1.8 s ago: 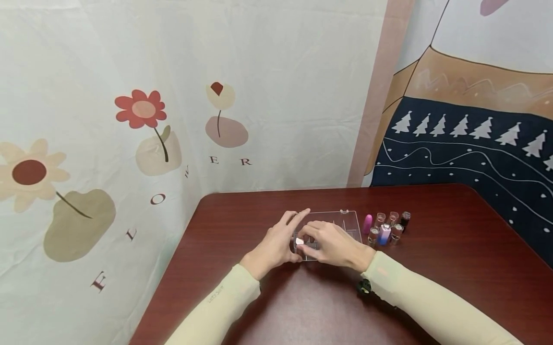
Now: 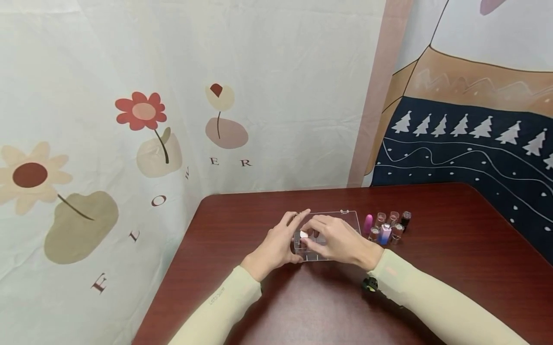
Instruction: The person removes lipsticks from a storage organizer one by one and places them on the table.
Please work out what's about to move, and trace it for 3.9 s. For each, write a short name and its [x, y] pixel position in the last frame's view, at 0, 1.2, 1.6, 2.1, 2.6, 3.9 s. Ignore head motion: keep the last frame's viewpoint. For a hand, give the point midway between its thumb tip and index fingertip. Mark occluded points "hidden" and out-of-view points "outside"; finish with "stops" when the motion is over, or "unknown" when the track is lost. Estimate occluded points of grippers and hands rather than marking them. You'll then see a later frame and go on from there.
brown lipstick with shiny cap: [303, 241] [323, 233] [337, 228] [350, 223] [362, 220] [396, 214]
right hand: [296, 238] [318, 228] [333, 223] [347, 218] [359, 215] [396, 206]

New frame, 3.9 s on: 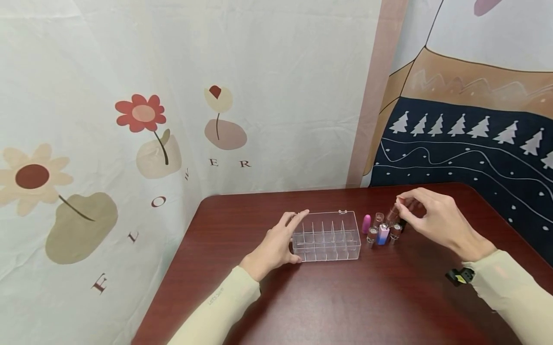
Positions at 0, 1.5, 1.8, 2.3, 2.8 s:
brown lipstick with shiny cap: [393, 214] [411, 222] [409, 226] [407, 231] [407, 232]
right hand: [393, 206] [409, 216] [408, 221] [405, 227] [403, 228]

